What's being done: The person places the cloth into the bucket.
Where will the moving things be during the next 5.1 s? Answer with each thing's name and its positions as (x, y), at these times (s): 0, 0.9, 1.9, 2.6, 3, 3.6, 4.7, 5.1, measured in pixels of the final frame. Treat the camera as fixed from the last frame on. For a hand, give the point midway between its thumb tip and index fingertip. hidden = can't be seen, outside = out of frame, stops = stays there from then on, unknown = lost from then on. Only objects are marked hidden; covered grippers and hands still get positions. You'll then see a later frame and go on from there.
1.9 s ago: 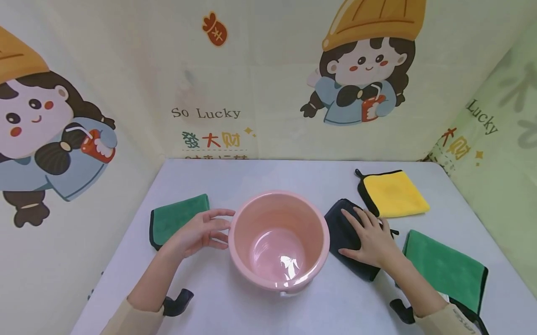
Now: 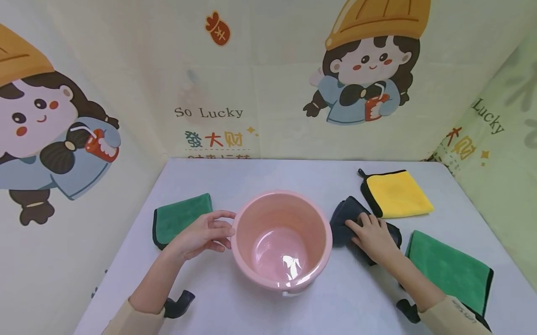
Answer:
dark gray cloth: (362, 230) (362, 196) (305, 201) (297, 214) (292, 219) (283, 228) (277, 235) (277, 236)
right hand: (351, 234) (354, 203) (296, 221) (282, 237) (275, 241) (268, 250) (263, 253) (265, 254)

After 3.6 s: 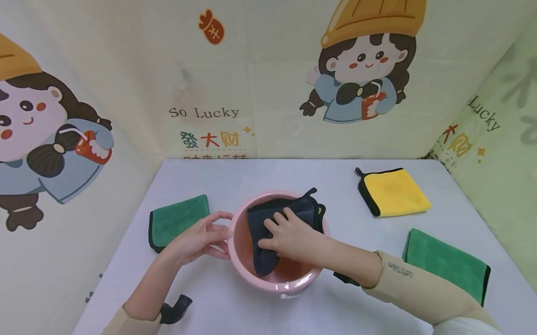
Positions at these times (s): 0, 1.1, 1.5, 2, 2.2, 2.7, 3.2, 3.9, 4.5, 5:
dark gray cloth: (281, 230) (275, 237) (274, 237) (275, 239) (275, 239) (276, 241) stops
right hand: (266, 252) (261, 255) (262, 256) (266, 259) (267, 259) (271, 255) (323, 212) (412, 229) (423, 249) (419, 252)

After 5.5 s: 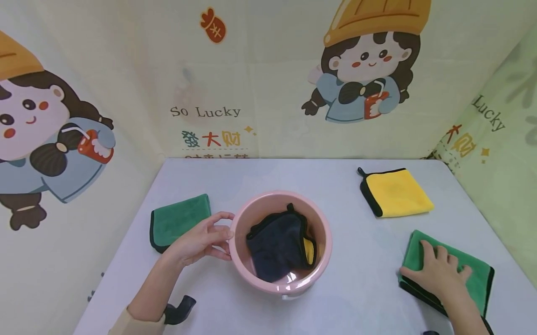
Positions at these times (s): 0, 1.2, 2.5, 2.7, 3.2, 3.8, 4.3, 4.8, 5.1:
green cloth with black trim: (446, 276) (454, 273) (414, 207) (399, 198) (353, 192) (300, 210) (287, 221) (282, 231) (281, 233)
right hand: (414, 259) (429, 257) (394, 214) (379, 210) (332, 210) (283, 237) (263, 257) (258, 262) (257, 264)

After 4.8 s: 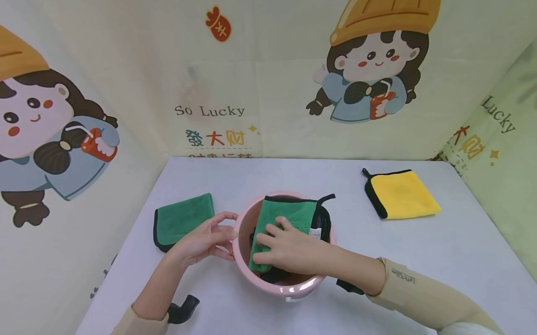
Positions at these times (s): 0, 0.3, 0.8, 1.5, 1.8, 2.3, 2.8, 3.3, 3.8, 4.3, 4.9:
green cloth with black trim: (286, 233) (285, 235) (284, 238) (284, 241) stops
right hand: (261, 263) (260, 265) (260, 267) (265, 269) (268, 270) (264, 262) (327, 181) (383, 180) (389, 193) (384, 197) (388, 197)

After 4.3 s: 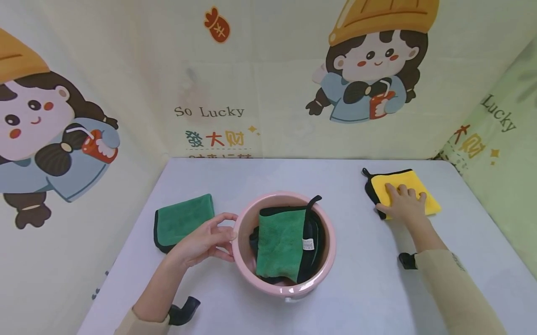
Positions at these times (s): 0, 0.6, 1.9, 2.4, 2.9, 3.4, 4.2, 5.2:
yellow cloth with black trim: (402, 194) (404, 193) (396, 176) (369, 168) (338, 176) (311, 196) (290, 216) (280, 228)
right hand: (384, 196) (388, 197) (386, 180) (363, 175) (336, 188) (307, 211) (284, 236) (268, 255)

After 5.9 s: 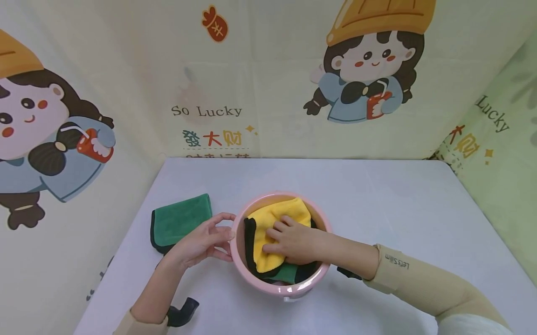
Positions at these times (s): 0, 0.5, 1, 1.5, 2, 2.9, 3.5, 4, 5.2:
right hand: (270, 258) (286, 215) (335, 198) (324, 218) stops

